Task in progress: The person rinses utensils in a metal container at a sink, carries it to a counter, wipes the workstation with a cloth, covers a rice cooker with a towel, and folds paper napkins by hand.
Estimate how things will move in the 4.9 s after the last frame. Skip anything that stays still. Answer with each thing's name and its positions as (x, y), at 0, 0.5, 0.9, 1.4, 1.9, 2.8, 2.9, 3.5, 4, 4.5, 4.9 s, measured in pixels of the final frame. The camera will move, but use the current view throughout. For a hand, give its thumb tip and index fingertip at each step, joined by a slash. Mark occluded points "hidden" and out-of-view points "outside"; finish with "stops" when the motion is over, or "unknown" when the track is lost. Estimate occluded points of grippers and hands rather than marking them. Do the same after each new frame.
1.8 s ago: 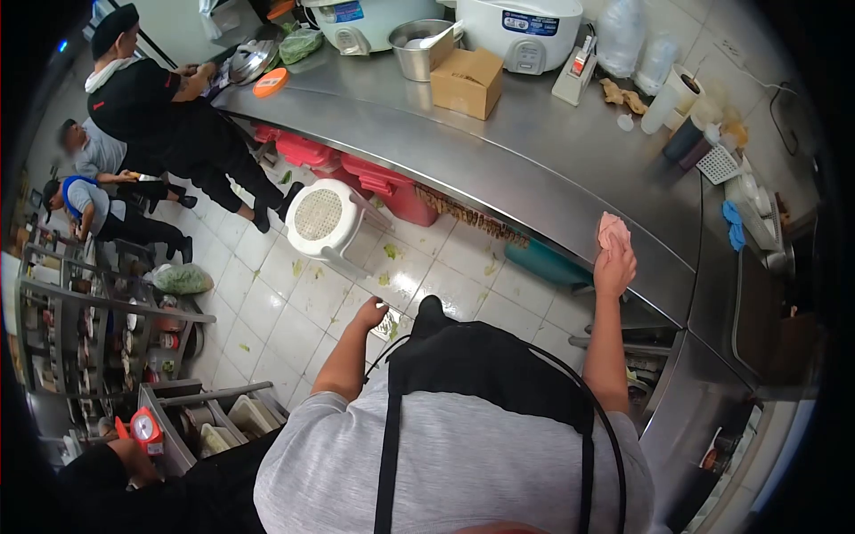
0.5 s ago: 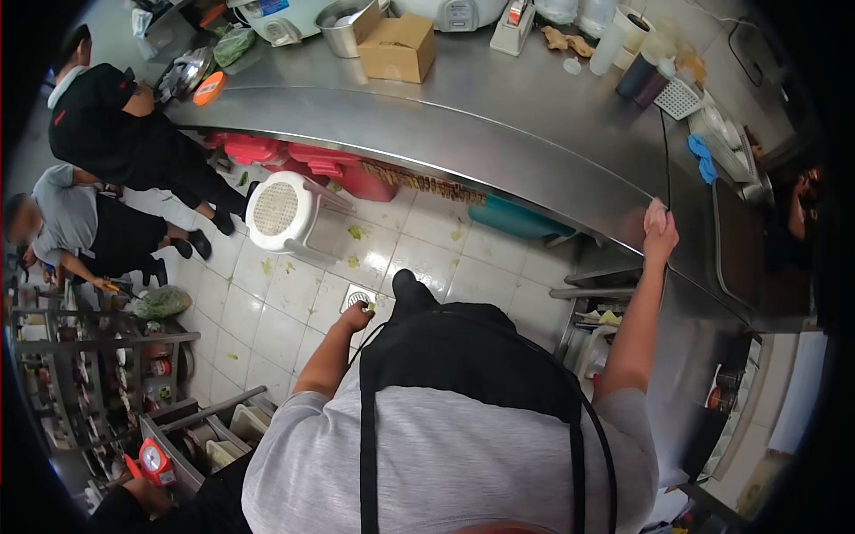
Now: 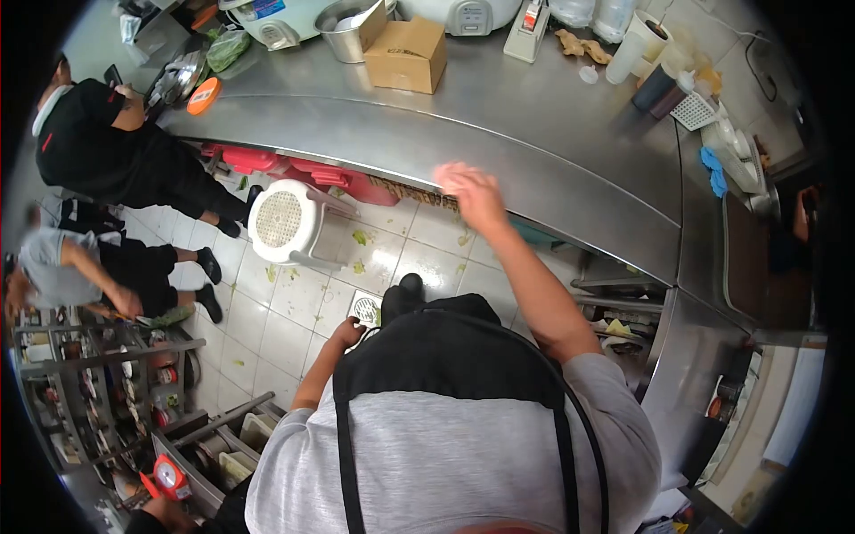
pink cloth: (457, 176) (497, 128) stops
left hand: (364, 326)/(356, 321) (342, 292)/(336, 286) (355, 243)/(351, 237) (406, 251)/(400, 243) (476, 294)/(471, 278) (478, 313)/(477, 307) (475, 311)/(474, 305) (432, 288)/(432, 281) (381, 273)/(376, 270) (396, 266)/(392, 262) (451, 218)/(452, 204)
right hand: (468, 182)/(462, 169) (502, 138)/(503, 130) (484, 300)/(492, 295) (519, 347)/(522, 341) (561, 390)/(565, 382) (559, 369)/(562, 361) (556, 369)/(559, 361) (542, 346)/(548, 338) (519, 333)/(526, 327) (530, 326)/(536, 318) (544, 334)/(549, 328)

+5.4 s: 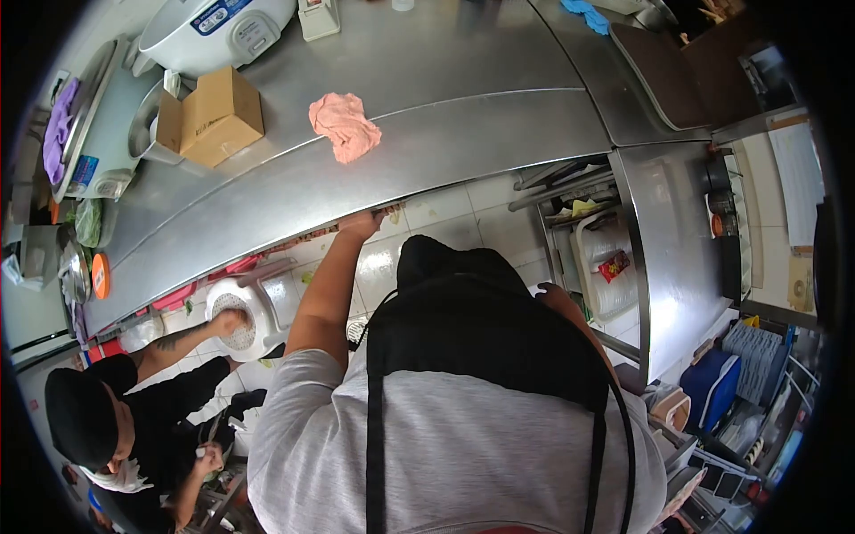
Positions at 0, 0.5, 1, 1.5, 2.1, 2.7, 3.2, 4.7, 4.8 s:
string of wooden clothespins: (367, 218) (378, 249) (371, 275) (366, 279) (366, 280) (359, 284) (350, 283) stops
wooden clothespin: hidden hidden hidden hidden hidden (407, 252) (408, 272) (427, 138) (427, 138)
wooden clothespin: hidden hidden hidden hidden hidden (430, 252) (433, 273) (422, 96) (422, 96)
left hand: (382, 216)/(373, 206) (388, 231)/(384, 234) (388, 241)/(386, 247) (383, 238)/(388, 242) (395, 240)/(397, 245) (389, 233)/(395, 243) (375, 225)/(385, 230) (357, 219)/(378, 232) (356, 220)/(377, 233)
right hand: (535, 298)/(535, 285) (511, 274)/(511, 265) (407, 266)/(407, 266) (409, 269)/(413, 270) (415, 258)/(405, 241) (414, 263)/(414, 268) (415, 286)/(421, 289) (368, 291)/(379, 276) (369, 286)/(381, 273)

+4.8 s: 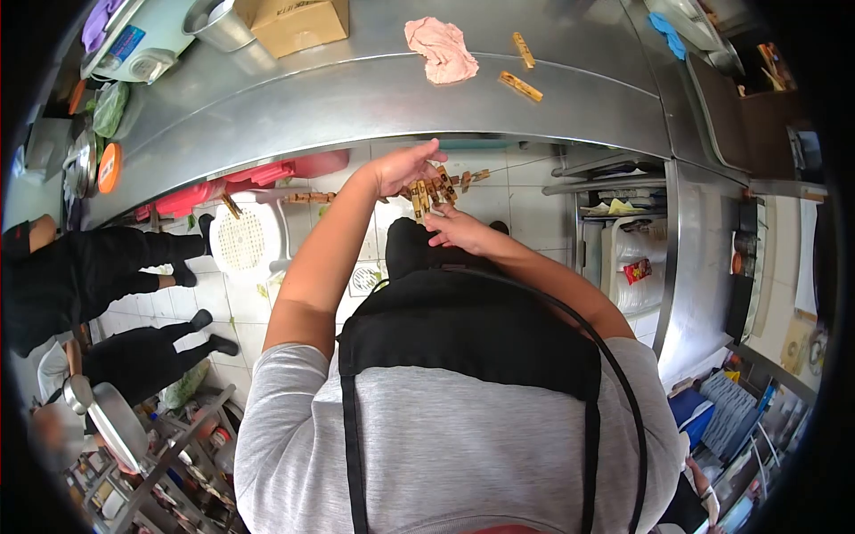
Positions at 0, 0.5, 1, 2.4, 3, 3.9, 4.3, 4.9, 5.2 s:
pink cloth: (441, 49) (441, 49) (441, 49) (382, 6) (352, 58) (338, 54) (371, 52) stops
string of wooden clothespins: (430, 194) (428, 191) (425, 190) hidden hidden hidden (377, 161) stops
wooden clothespin: hidden (443, 204) (565, 72) (568, 61) stops
left hand: (436, 141)/(448, 163) (440, 150)/(446, 169) (450, 163)/(449, 172) (167, 110)/(176, 105) (165, 193)/(186, 180) (233, 82)/(199, 88) (183, 102)/(182, 109) (101, 104)/(79, 98) (102, 96)/(81, 83)
right hand: (425, 216)/(434, 208) (459, 218)/(463, 223) (571, 87)/(583, 90) outside (352, 9)/(316, 25) (325, 42)/(309, 35) unknown

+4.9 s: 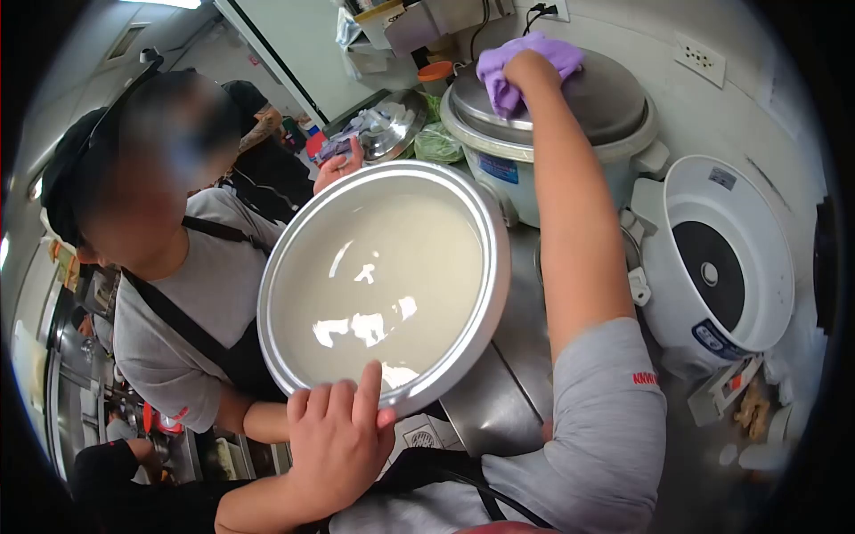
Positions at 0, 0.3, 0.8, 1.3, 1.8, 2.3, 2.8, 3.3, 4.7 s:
purple towel: (526, 67) (559, 90) (481, 399) (383, 420) (384, 410) outside hidden hidden hidden
left hand: (383, 416)/(374, 368) (388, 423)/(383, 380) (363, 452)/(354, 446) (333, 450)/(333, 441) (343, 445)/(334, 434) outside outside outside outside
right hand: (508, 65)/(515, 58) (627, 57)/(617, 39) (468, 424)/(490, 392) (409, 330)/(387, 315) (376, 347)/(360, 328) outside unknown

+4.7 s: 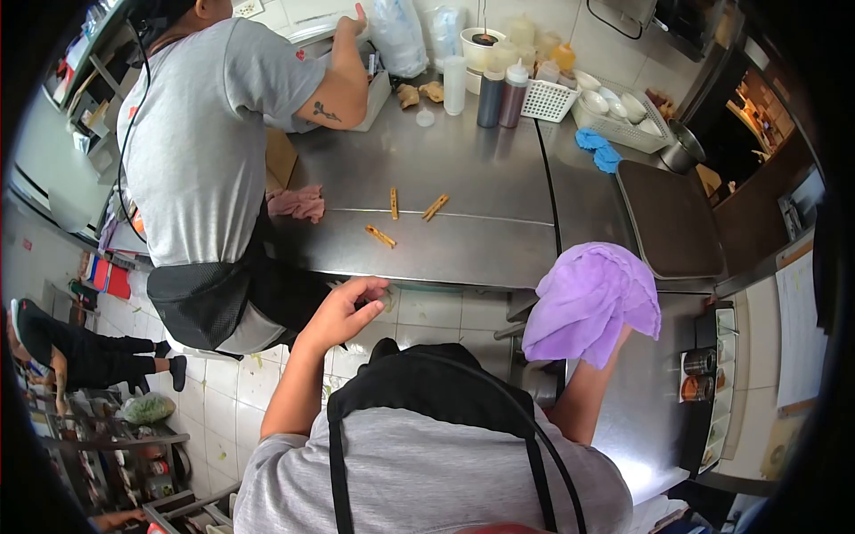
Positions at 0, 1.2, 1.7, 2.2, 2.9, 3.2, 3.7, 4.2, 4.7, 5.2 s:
purple towel: (592, 303) (598, 305) (571, 301) (591, 274) (502, 230) stops
left hand: (378, 308)/(384, 285) (387, 307)/(393, 288) (378, 321)/(381, 297) (382, 328)/(383, 303) (380, 339)/(379, 313) (385, 339)/(384, 313) (400, 337)/(399, 312) (395, 343)/(394, 318) stops
right hand: (623, 276)/(614, 262) (628, 285)/(619, 266) (598, 275)/(591, 259) (611, 241)/(607, 225) (493, 260)/(508, 232) (497, 260)/(510, 234) stops

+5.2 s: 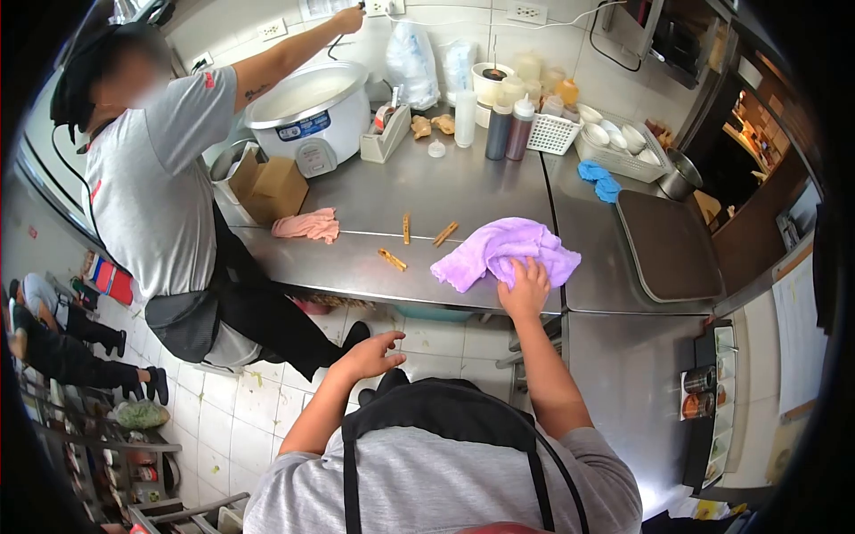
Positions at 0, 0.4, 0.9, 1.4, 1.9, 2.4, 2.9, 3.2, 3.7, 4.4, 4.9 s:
purple towel: (508, 254) (509, 254) (509, 253) (509, 253) (505, 253) (505, 254) (504, 254) (503, 253) (504, 254) (557, 260) (609, 307)

